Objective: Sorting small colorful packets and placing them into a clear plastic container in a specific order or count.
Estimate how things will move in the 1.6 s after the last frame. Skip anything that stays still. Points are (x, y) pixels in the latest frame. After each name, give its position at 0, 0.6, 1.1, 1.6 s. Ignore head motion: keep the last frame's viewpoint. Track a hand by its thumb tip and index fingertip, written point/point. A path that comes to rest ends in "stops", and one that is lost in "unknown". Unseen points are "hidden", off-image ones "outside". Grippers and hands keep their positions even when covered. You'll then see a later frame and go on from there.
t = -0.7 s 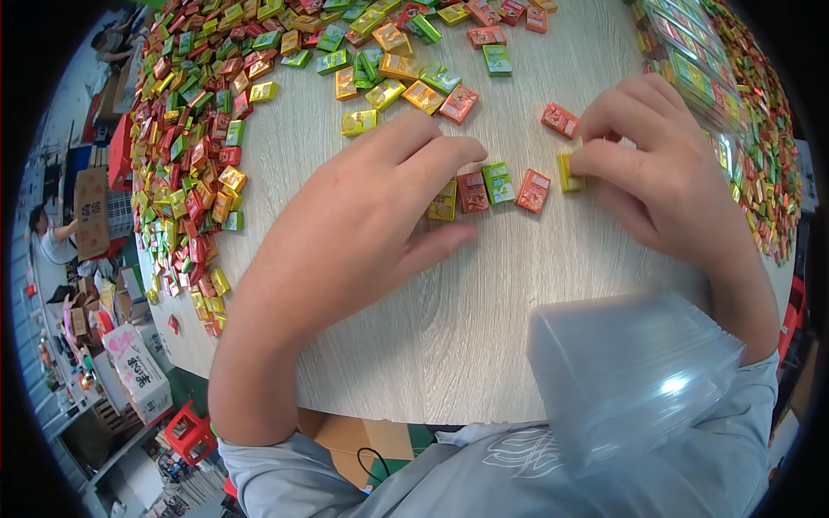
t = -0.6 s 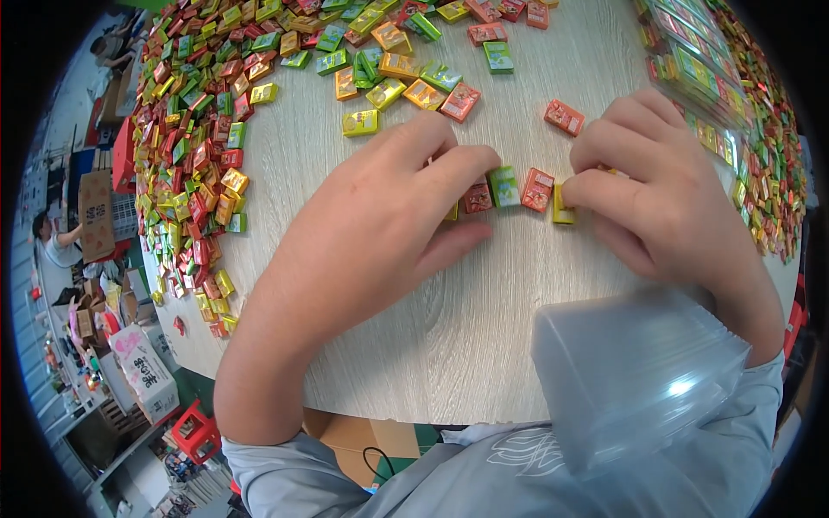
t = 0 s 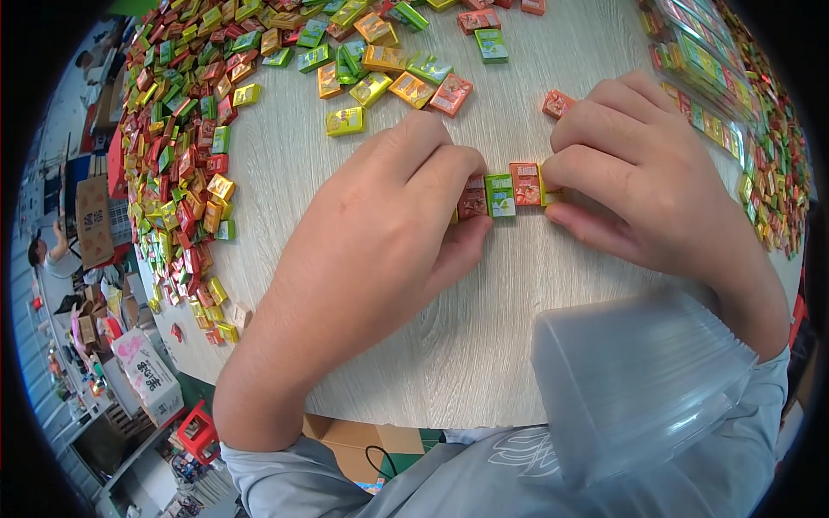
orange packet: (411, 89) (411, 89) (405, 116) (401, 202)
left hand: (466, 227)/(471, 171) (473, 229)/(474, 173) (382, 145)/(380, 104) (368, 199)/(377, 182)
right hand: (572, 210)/(569, 180) (568, 220)/(543, 173) (569, 197)/(548, 155) (602, 132)/(585, 112)

